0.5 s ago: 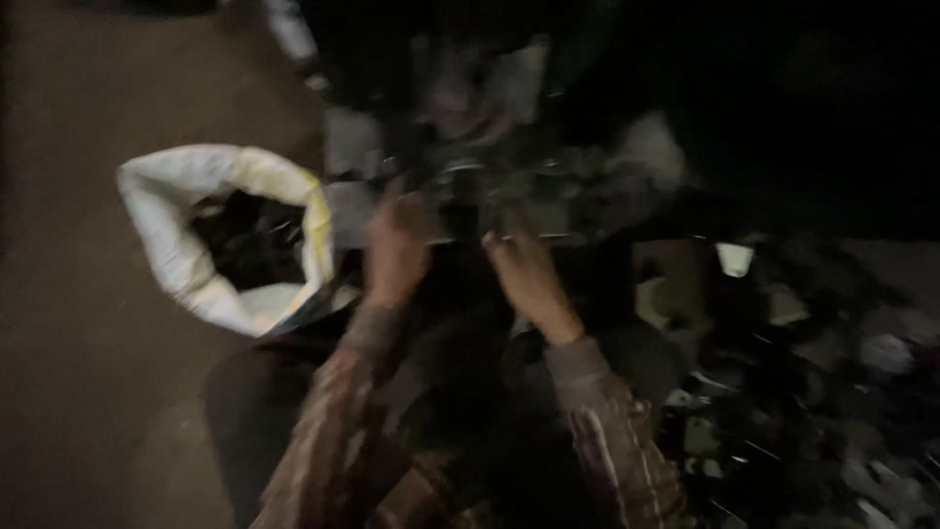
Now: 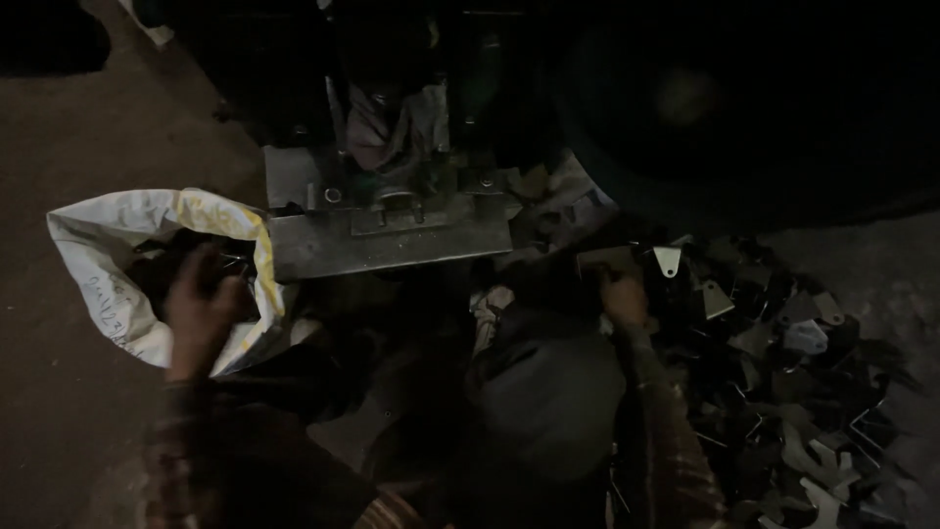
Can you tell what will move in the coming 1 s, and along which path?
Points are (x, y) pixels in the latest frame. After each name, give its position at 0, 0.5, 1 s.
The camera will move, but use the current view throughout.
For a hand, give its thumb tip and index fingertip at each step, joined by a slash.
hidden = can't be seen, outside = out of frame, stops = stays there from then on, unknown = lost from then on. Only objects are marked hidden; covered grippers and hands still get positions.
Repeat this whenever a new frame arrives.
bent metal bracket: (611, 262) (490, 246) (415, 224)
left hand: (236, 279)/(224, 249) (464, 297)/(475, 303) (392, 256)/(372, 215)
right hand: (603, 274)/(613, 282) (473, 304)/(473, 292) (433, 261)/(463, 231)

